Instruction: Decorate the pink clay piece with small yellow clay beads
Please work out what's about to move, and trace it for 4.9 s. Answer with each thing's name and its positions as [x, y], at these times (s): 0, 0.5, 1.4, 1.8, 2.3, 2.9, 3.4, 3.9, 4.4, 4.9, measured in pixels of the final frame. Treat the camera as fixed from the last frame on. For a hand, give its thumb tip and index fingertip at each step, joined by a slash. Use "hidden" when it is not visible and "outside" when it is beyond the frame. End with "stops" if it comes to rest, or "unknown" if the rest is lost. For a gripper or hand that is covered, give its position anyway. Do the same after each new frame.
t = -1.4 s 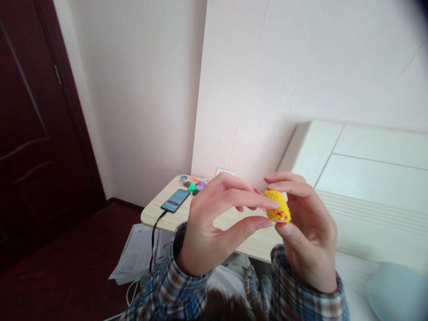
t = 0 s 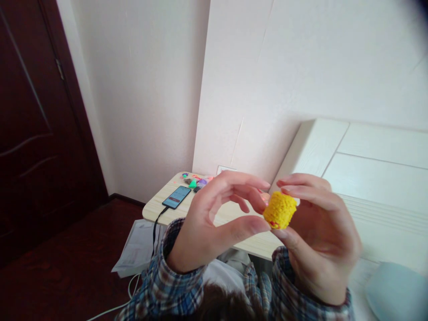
pink clay piece covered in yellow beads: [280, 210] [198, 166] [206, 182] [209, 186] [217, 191] [226, 200] [229, 198] [230, 197] [230, 195] [228, 193]
left hand: [284, 229]/[275, 195] [202, 178]/[204, 160] [208, 182]/[205, 180] [210, 184]/[210, 184] [219, 192]/[216, 191] [227, 202]/[226, 198] [231, 201]/[230, 195] [233, 198]/[232, 196] [233, 194]/[233, 195] [231, 190]/[233, 194]
right hand: [268, 220]/[280, 194] [278, 198]/[284, 188] [270, 209]/[269, 211] [251, 195]/[250, 196] [245, 199]/[242, 197] [244, 200]/[243, 201] [235, 193]/[235, 194] [231, 194]/[231, 195] [235, 198]/[231, 193] [238, 194]/[232, 184]

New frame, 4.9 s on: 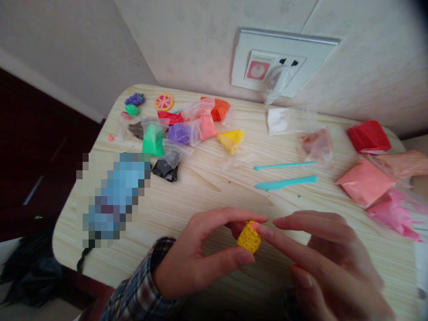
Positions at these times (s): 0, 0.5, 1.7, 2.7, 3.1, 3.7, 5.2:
pink clay piece covered in yellow beads: [249, 238] [251, 236] [179, 194] [221, 216] [218, 218] [223, 228] [191, 203]
left hand: [264, 257]/[269, 221] [261, 253]/[268, 219] [187, 198]/[184, 176] [223, 224]/[233, 210] [224, 227]/[234, 208] [228, 238]/[240, 218] [189, 203]/[196, 194]
right hand: [301, 264]/[282, 229] [313, 270]/[287, 234] [218, 178]/[218, 181] [235, 213]/[234, 219] [231, 216]/[230, 220] [237, 216]/[239, 211] [239, 187]/[231, 183]

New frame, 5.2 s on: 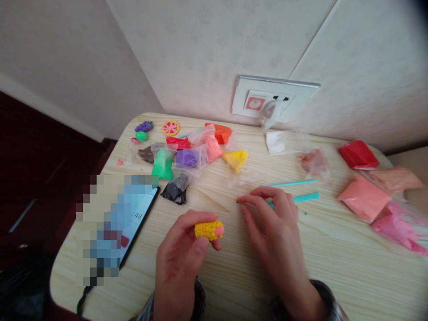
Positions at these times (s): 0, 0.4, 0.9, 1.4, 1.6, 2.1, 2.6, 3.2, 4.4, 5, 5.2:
pink clay piece covered in yellow beads: [209, 230] [209, 231] [210, 232] [210, 228] [214, 228] [220, 231] [225, 244] [225, 238] [240, 243] [242, 245] [244, 248]
left hand: [207, 229]/[213, 220] [208, 231]/[216, 220] [209, 231]/[218, 222] [211, 227]/[218, 217] [215, 228]/[222, 218] [220, 236]/[229, 224] [226, 245]/[238, 235] [223, 237]/[232, 230] [245, 248]/[254, 239] [247, 253]/[256, 242] [247, 254]/[257, 245]
right hand: [248, 206]/[240, 203] [248, 209]/[235, 203] [242, 204]/[239, 202] [237, 204]/[235, 208] [237, 218]/[234, 225] [233, 224]/[234, 232] [244, 238]/[250, 238] [296, 216]/[295, 217] [259, 237]/[258, 246] [254, 241]/[259, 244] [254, 243]/[262, 232]

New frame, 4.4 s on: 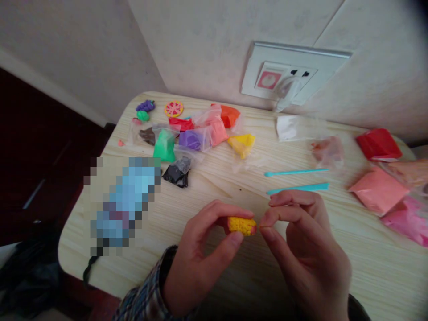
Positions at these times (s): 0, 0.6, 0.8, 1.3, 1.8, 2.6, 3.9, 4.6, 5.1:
pink clay piece covered in yellow beads: [241, 226] [243, 228] [245, 231] [248, 232] [248, 232] [227, 213] [242, 226] [245, 228] [244, 229]
left hand: [246, 231]/[257, 222] [248, 236]/[258, 226] [248, 237]/[259, 229] [252, 238]/[263, 230] [250, 238]/[264, 229] [230, 216]/[235, 204] [245, 233]/[256, 223] [247, 235]/[257, 225] [247, 238]/[258, 228]
right hand: [261, 222]/[260, 229] [256, 225]/[261, 228] [256, 227]/[265, 216] [260, 228]/[264, 219] [263, 225]/[269, 218] [248, 210]/[247, 211] [255, 221]/[270, 220] [255, 224]/[272, 226] [251, 224]/[269, 226]

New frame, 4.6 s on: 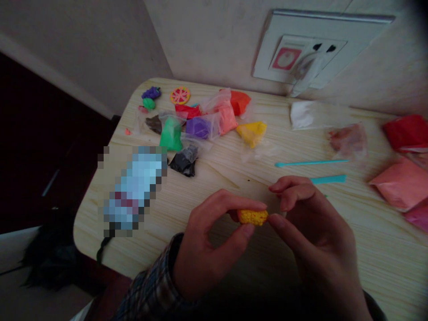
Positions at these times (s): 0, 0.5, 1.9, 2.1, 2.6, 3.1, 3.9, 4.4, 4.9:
left hand: [255, 224]/[267, 213] [256, 226]/[268, 216] [257, 226]/[269, 215] [258, 226]/[271, 217] [258, 226]/[258, 206] [264, 230]/[257, 214] [252, 224]/[257, 213] [252, 223]/[256, 215] [263, 229]/[256, 218]
right hand: [264, 213]/[283, 215] [260, 213]/[280, 215] [264, 212]/[278, 217] [269, 213]/[285, 219] [270, 215]/[270, 210] [259, 217]/[261, 211] [257, 220]/[261, 213] [259, 221]/[263, 215] [263, 224]/[270, 215]

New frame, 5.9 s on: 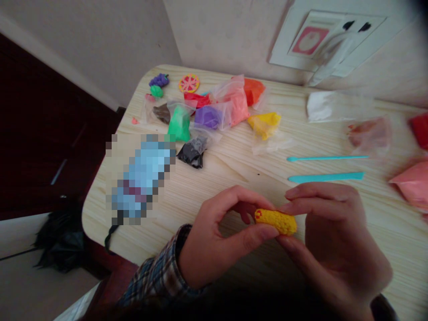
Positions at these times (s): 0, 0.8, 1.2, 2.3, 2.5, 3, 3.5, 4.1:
pink clay piece covered in yellow beads: [276, 222] [273, 232] [267, 231] [275, 231] [275, 227] [259, 210] [261, 217] [261, 212]
left hand: [281, 228]/[273, 219] [301, 246]/[278, 240] [306, 264]/[277, 239] [290, 242]/[278, 233] [294, 244]/[276, 223] [271, 223]/[256, 195] [270, 223]/[259, 198] [280, 225]/[259, 204]
right hand: [268, 230]/[281, 213] [264, 232]/[267, 222] [261, 234]/[263, 222] [265, 230]/[266, 218] [268, 227]/[265, 214] [270, 230]/[272, 217] [270, 226]/[260, 205] [266, 221]/[268, 210]

